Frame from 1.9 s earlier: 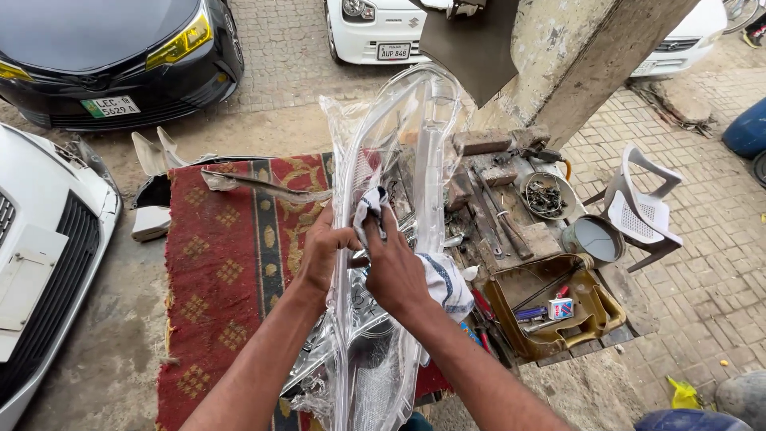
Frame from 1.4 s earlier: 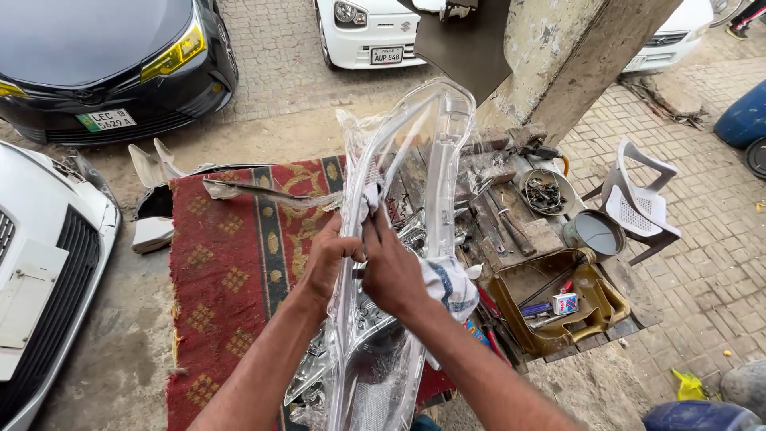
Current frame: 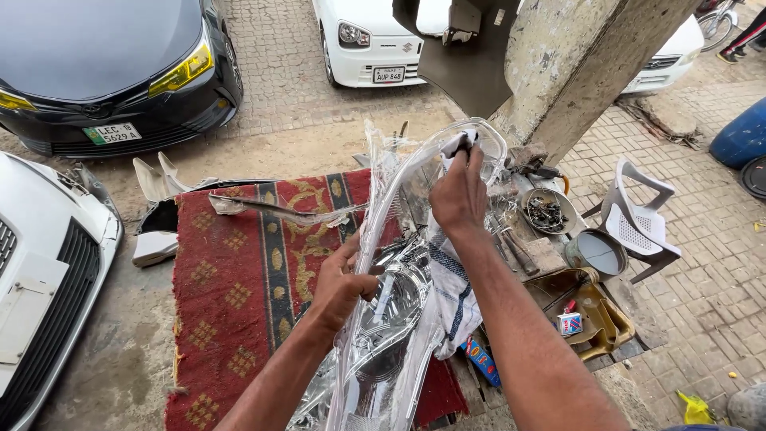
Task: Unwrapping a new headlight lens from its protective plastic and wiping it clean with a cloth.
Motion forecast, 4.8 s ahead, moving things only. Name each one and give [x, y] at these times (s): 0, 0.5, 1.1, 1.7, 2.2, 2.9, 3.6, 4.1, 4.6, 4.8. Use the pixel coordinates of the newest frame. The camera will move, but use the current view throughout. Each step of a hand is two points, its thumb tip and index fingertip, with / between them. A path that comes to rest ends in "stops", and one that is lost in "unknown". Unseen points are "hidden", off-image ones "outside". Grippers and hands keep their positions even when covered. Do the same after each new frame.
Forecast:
clear headlight lens with plastic film: [400, 285] [410, 289] [422, 302] [427, 299] [402, 280] [410, 269] [399, 258] [403, 261] [404, 270] [411, 270]
white cloth with dark stripes: [450, 273] [460, 291] [470, 282] [482, 281] [461, 324] [436, 334] [442, 311] [449, 306] [444, 319] [453, 305]
left hand: [368, 298]/[364, 233] [376, 303]/[381, 241] [391, 314]/[398, 241] [393, 304]/[400, 241] [377, 278]/[377, 218] [376, 261]/[373, 205] [363, 260]/[367, 204] [365, 262]/[362, 204] [360, 275]/[359, 224] [371, 275]/[373, 218]
right hand: [450, 178]/[447, 161] [451, 205]/[456, 176] [463, 191]/[474, 187] [481, 190]/[484, 188] [406, 315]/[402, 311] [424, 322]/[401, 312] [385, 329]/[363, 317] [378, 307]/[373, 301] [380, 290]/[378, 284] [381, 257]/[381, 255]

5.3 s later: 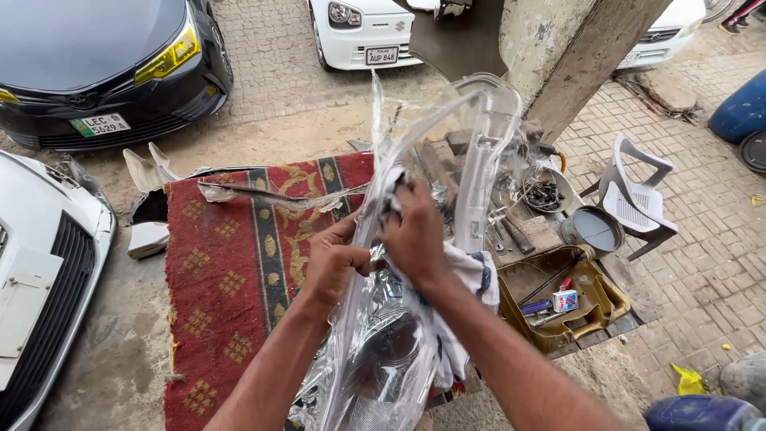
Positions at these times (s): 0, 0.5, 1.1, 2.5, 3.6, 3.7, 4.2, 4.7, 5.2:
clear headlight lens with plastic film: [405, 263] [398, 268] [401, 275] [403, 253] [396, 256] [393, 248] [397, 235] [392, 235] [375, 230]
white cloth with dark stripes: [461, 280] [455, 281] [453, 257] [456, 281] [439, 296] [439, 293] [433, 293] [433, 296] [416, 326]
left hand: [367, 273]/[371, 209] [362, 286]/[367, 219] [365, 298]/[377, 232] [372, 259]/[377, 215] [362, 251]/[355, 203] [359, 247]/[351, 202] [363, 230]/[365, 184] [354, 229]/[361, 201] [339, 225]/[346, 186]
right hand: [386, 209]/[381, 198] [391, 211]/[390, 202] [463, 156]/[467, 157] [392, 254]/[375, 257] [385, 327]/[381, 333] [385, 311]/[380, 315] [372, 330]/[369, 327] [374, 329]/[372, 328] [379, 401]/[341, 405]

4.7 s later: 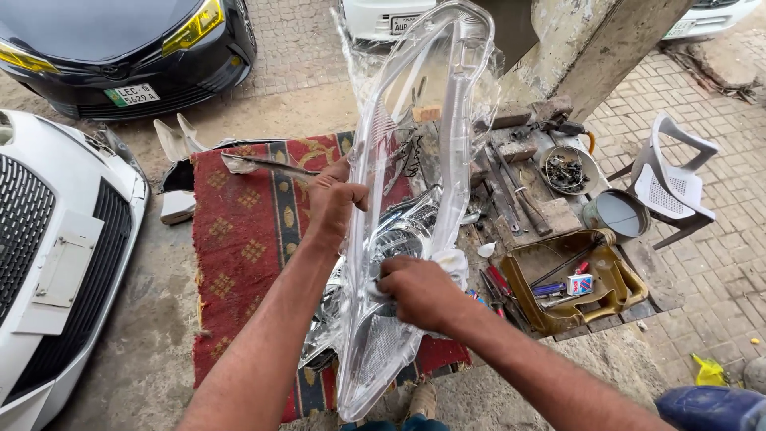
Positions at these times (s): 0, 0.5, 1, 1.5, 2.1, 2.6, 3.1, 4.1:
clear headlight lens with plastic film: [405, 210] [389, 204] [384, 209] [402, 219] [404, 224] [389, 219] [380, 232] [394, 233]
white cloth with dark stripes: [443, 271] [424, 297] [427, 290] [429, 304] [424, 325] [461, 259] [468, 262] [446, 268]
left hand: [367, 202]/[375, 175] [353, 198]/[361, 159] [349, 202]/[356, 165] [373, 210]/[380, 157] [373, 212]/[375, 161] [361, 208]/[360, 158] [349, 213]/[344, 166] [364, 228]/[356, 179]
right hand: [384, 299]/[383, 298] [385, 364]/[350, 366] [401, 339]/[366, 351] [416, 254]/[398, 251] [417, 300]/[388, 320] [486, 227]/[482, 207] [489, 207]/[494, 195] [388, 257]/[378, 235]

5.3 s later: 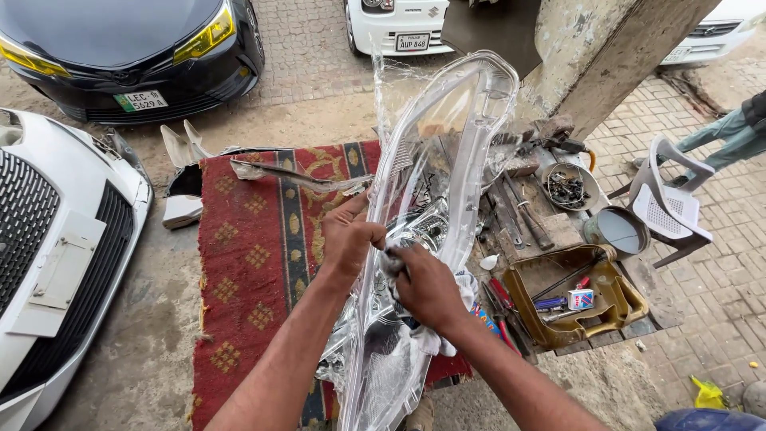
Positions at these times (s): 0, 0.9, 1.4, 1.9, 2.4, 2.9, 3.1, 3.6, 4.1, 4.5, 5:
clear headlight lens with plastic film: [414, 245] [415, 235] [406, 229] [397, 226] [402, 227] [414, 226] [425, 219] [434, 217] [432, 216] [427, 209] [435, 207]
white cloth with dark stripes: [452, 302] [433, 322] [438, 303] [435, 311] [437, 316] [436, 317] [442, 310] [436, 323] [428, 323] [454, 277] [439, 316]
left hand: [384, 240]/[387, 195] [377, 235]/[380, 192] [367, 219]/[375, 194] [361, 217]/[363, 203] [366, 219]/[373, 181] [381, 210]/[393, 173] [391, 207]/[402, 185] [404, 209]/[421, 163] [407, 200]/[419, 156] [408, 199]/[418, 149] [409, 203]/[426, 161]
right hand: [400, 277]/[391, 254] [390, 291]/[378, 276] [372, 339]/[364, 338] [387, 364]/[355, 377] [402, 391]/[358, 408] [391, 387]/[343, 392] [391, 367]/[357, 371] [421, 302]/[409, 307] [429, 292]/[411, 305] [465, 231]/[440, 216] [428, 272]/[410, 272]

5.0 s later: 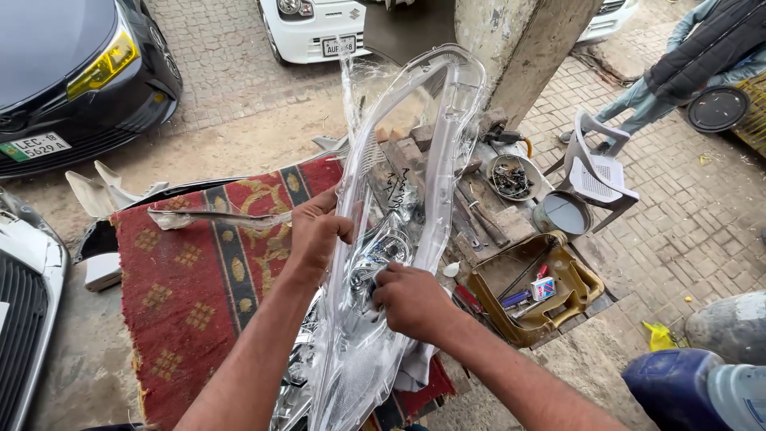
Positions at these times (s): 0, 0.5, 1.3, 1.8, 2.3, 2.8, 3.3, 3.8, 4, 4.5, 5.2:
clear headlight lens with plastic film: [383, 239] [385, 247] [372, 245] [366, 245] [372, 243] [373, 239] [373, 249] [374, 259] [375, 254] [340, 264] [342, 262]
white cloth with dark stripes: [409, 350] [406, 360] [408, 332] [409, 338] [413, 341] [416, 333] [407, 364] [409, 356] [410, 354] [449, 304] [436, 342]
left hand: [354, 242]/[365, 190] [349, 247]/[356, 209] [340, 242]/[347, 190] [333, 234]/[337, 194] [339, 239]/[339, 223] [337, 237]/[340, 213] [337, 254]/[336, 200] [336, 256]/[336, 208] [336, 250]/[338, 201] [314, 262]/[320, 213] [297, 265]/[301, 206]
right hand: [390, 303]/[371, 306] [399, 334]/[386, 354] [372, 392]/[336, 414] [373, 407]/[321, 425] [371, 422]/outside [379, 400]/[342, 421] [390, 315]/[377, 331] [396, 310]/[392, 324] [403, 316]/[388, 339] [487, 276]/[485, 249] [458, 304]/[461, 294]

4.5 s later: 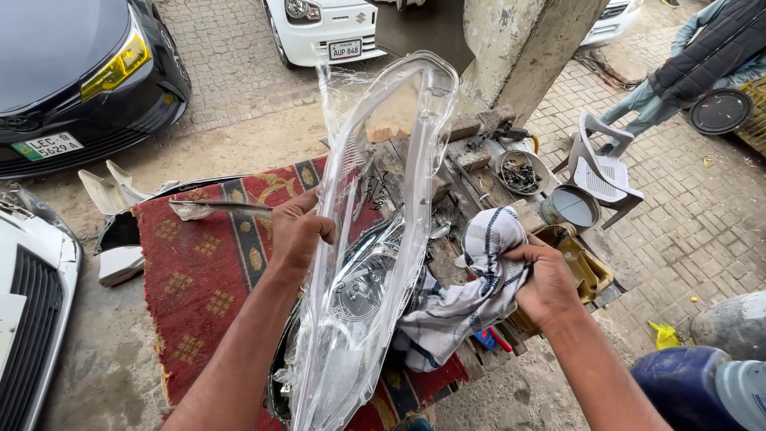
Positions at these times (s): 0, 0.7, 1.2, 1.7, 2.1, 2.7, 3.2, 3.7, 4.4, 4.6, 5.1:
clear headlight lens with plastic film: [364, 245] [366, 243] [395, 241] [400, 246] [409, 249] [427, 248] [425, 226] [425, 212] [426, 231] [419, 238] [428, 240]
white cloth with dark stripes: [467, 287] [452, 328] [444, 322] stops
left hand: [340, 243]/[345, 197] [325, 245]/[327, 191] [338, 252]/[331, 207] [353, 263]/[363, 198] [371, 259]/[373, 202] [387, 242]/[384, 212] [389, 235]/[389, 182] [388, 224]/[390, 174] [375, 184]/[381, 155] [366, 143]/[388, 144] [362, 192]/[364, 211]
right hand: [503, 260]/[501, 235] [473, 291]/[475, 282] [458, 307]/[455, 295] [522, 195]/[485, 207] [479, 188]/[460, 199] [539, 125]/[509, 144] [463, 205]/[475, 213] [517, 154]/[504, 175] [475, 206]/[457, 188] [468, 223]/[446, 205] [499, 216]/[472, 192]

